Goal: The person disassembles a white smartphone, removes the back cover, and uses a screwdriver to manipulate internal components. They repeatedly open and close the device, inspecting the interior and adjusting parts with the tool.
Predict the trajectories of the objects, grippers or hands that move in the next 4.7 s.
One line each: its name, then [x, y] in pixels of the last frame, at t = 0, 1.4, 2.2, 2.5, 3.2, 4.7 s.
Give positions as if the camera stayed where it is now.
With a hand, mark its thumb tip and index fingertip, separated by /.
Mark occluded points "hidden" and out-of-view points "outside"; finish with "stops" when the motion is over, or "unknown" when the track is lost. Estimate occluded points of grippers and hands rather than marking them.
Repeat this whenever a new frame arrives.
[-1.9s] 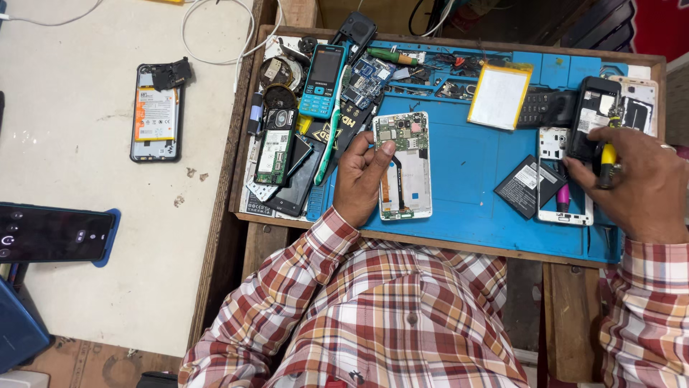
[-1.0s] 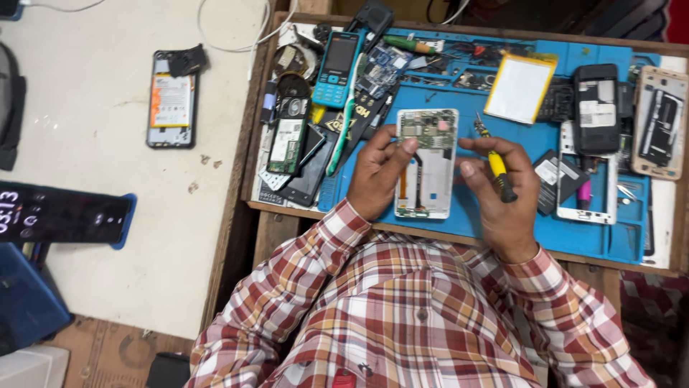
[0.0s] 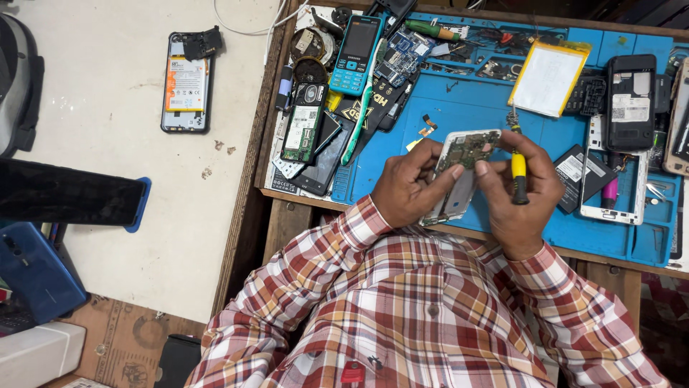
opened white smartphone: [459, 176] [453, 155] [456, 154] [454, 157] [456, 158] [456, 145]
yellow and black screwdriver: [518, 166] [501, 171] [503, 171] [500, 173] [505, 176] [499, 172]
left hand: [458, 170]/[454, 157] [434, 142]/[446, 118] [428, 136]/[443, 116] [437, 142]/[443, 126] [438, 147]/[444, 123] [436, 148]/[438, 120]
right hand: [483, 166]/[506, 135] [475, 162]/[469, 155] [476, 161]/[471, 155] [472, 164]/[468, 157] [477, 163]/[473, 170] [470, 167]/[469, 153]

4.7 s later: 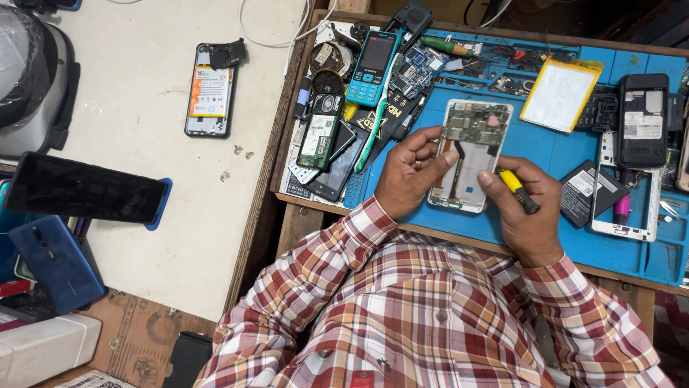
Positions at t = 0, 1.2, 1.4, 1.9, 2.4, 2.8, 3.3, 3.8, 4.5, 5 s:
opened white smartphone: [469, 155] [488, 146] [486, 146] [465, 166] [468, 194] [469, 196] [469, 195] [465, 184] [457, 174] [455, 171]
yellow and black screwdriver: [511, 182] [529, 172] [527, 173] [511, 185] [521, 183] [523, 185] [523, 184] [526, 182] [503, 209] [495, 218]
left hand: [450, 157]/[453, 131] [457, 181]/[458, 116] [458, 182]/[457, 119] [447, 149]/[454, 133] [459, 169]/[461, 167] [460, 170]/[457, 173] [458, 169]/[461, 170] [447, 157]/[457, 154] [442, 150]/[451, 144] [439, 148]/[445, 147]
right hand: [484, 176]/[483, 163] [504, 165]/[502, 154] [506, 161]/[501, 151] [485, 179]/[480, 170] [498, 170]/[490, 170] [497, 171]/[493, 174] [500, 171]/[496, 174] [505, 167]/[500, 161] [486, 190]/[482, 174] [480, 199]/[473, 187]

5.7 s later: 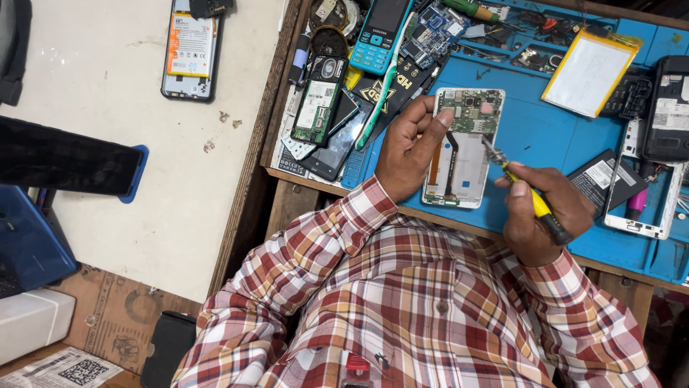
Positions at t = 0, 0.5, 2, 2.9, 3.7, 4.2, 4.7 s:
opened white smartphone: [463, 148] [460, 155] [515, 152] [479, 172] [481, 181] [493, 177] [484, 150]
yellow and black screwdriver: [537, 203] [563, 197] [585, 172] [544, 173] [549, 167] [561, 164] [555, 165]
left hand: [447, 115]/[457, 110] [446, 119]/[457, 117] [487, 162]/[484, 165] [470, 140]/[480, 131] [477, 153]/[481, 143] [471, 140]/[490, 130] [468, 131]/[479, 120]
right hand: [520, 178]/[514, 169] [564, 179]/[551, 172] [571, 137]/[551, 146] [518, 157]/[507, 155] [530, 150]/[514, 152] [544, 143]/[529, 150] [539, 144]/[516, 140]

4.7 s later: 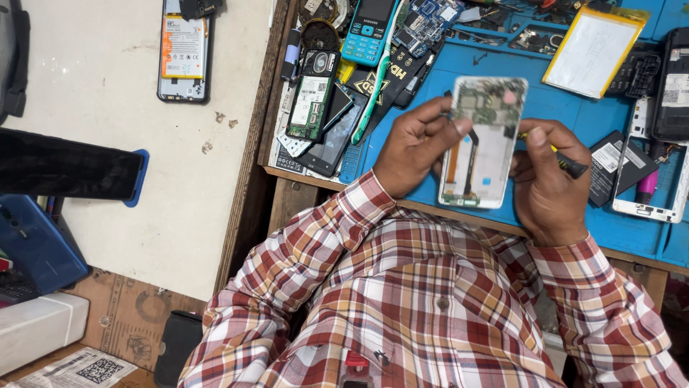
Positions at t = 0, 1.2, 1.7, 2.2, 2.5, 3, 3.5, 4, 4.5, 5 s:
opened white smartphone: [482, 142] [485, 155] [484, 145] [483, 135] [498, 137] [480, 145] [482, 139] [361, 40] [383, 51] [420, 73]
yellow and black screwdriver: [558, 155] outside [688, 236] [661, 221] [642, 211] [588, 219] [600, 212] [624, 218] [650, 224] [478, 184]
white phone back frame: [653, 163] [653, 163] [664, 169] [607, 148] [572, 135] [505, 138] [542, 141] [673, 192] [624, 130] [551, 127]
left hand: [464, 124]/[476, 112] [485, 134]/[490, 100] [474, 122]/[476, 93] [460, 115]/[463, 92] [474, 126]/[475, 92] [470, 126]/[473, 102] [458, 112]/[468, 89] [283, 23]/outside [316, 18]/outside [376, 39]/[400, 12]
right hand: [539, 134]/[516, 130] [639, 181]/[667, 173] [661, 222]/[669, 217] unknown

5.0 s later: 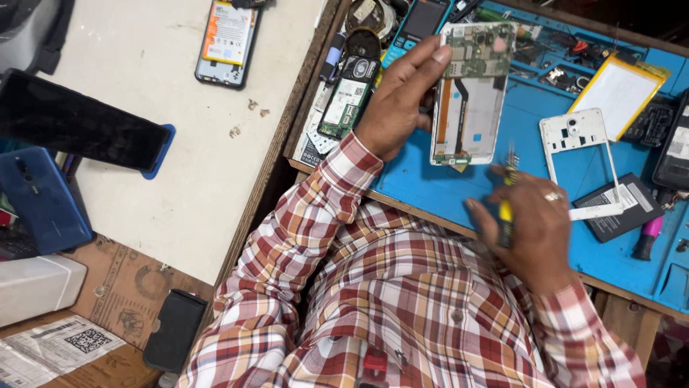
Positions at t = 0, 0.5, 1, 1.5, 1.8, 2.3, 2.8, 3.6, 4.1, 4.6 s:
opened white smartphone: [472, 94] [462, 95] [486, 144] [478, 150] [477, 150] [481, 146] [502, 161] [490, 132] [503, 135] [521, 148]
yellow and black screwdriver: [506, 205] [492, 185] [600, 211] [575, 220] [580, 214] [545, 213] [592, 193] [562, 205] [579, 200] [593, 199]
white phone back frame: [581, 165] [581, 165] [581, 165] [581, 165] [581, 165] [581, 165] [559, 163] [553, 174] [561, 177] [555, 160]
small metal shield plate with yellow underside: [460, 166] [463, 173] [545, 180] [531, 193] [527, 192] [520, 193] [518, 194] [515, 196] [515, 196] hidden
left hand: [440, 56]/[462, 37] [433, 57]/[457, 42] [474, 103]/[495, 108] [469, 109]/[490, 113] [468, 108]/[489, 113] [469, 108]/[491, 111] [490, 127]/[510, 115] [467, 109]/[481, 90] [483, 112]/[481, 69] [504, 128]/[508, 93]
right hand: [471, 204]/[498, 199] [462, 183]/[486, 179] [553, 191]/[584, 206] [554, 197]/[562, 211] [549, 198]/[567, 208] [514, 206]/[537, 213] [541, 196]/[589, 189] [507, 212]/[554, 195] [532, 204]/[579, 188] [526, 195]/[586, 187]

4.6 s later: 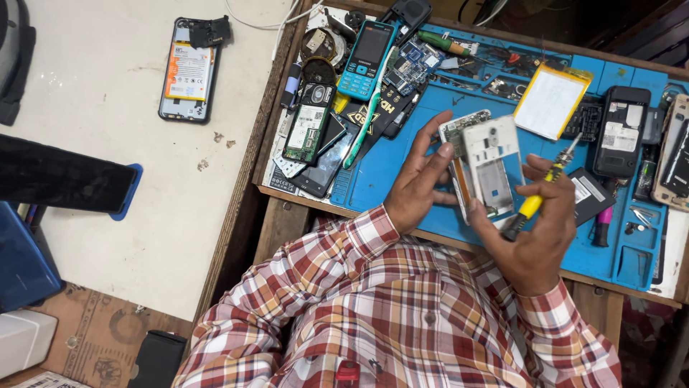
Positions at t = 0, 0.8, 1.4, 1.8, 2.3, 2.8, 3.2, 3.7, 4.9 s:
opened white smartphone: [465, 162] [478, 184] [469, 189] [484, 200] [488, 214] [508, 199] [511, 204] [511, 201] [480, 189]
yellow and black screwdriver: [533, 203] [510, 211] [519, 201] [538, 211] [555, 213] [581, 202] [555, 211] [555, 213] [566, 188]
white phone back frame: [495, 170] [482, 178] [472, 189] [489, 200] [494, 212] [514, 197] [516, 206] [517, 204] [487, 189]
left hand: [446, 146]/[447, 113] [453, 152]/[462, 126] [465, 144]/[481, 117] [476, 167]/[493, 151] [490, 178]/[506, 161] [492, 192]/[502, 175] [475, 207]/[489, 189] [487, 211]/[494, 193] [464, 160]/[472, 156]
right hand: [476, 205]/[525, 192] [458, 214]/[507, 198] [494, 196]/[489, 188] [510, 204]/[517, 187] [537, 196]/[526, 192] [568, 187]/[552, 180] [509, 213]/[521, 195] [510, 209]/[519, 195] [552, 188]/[545, 161]

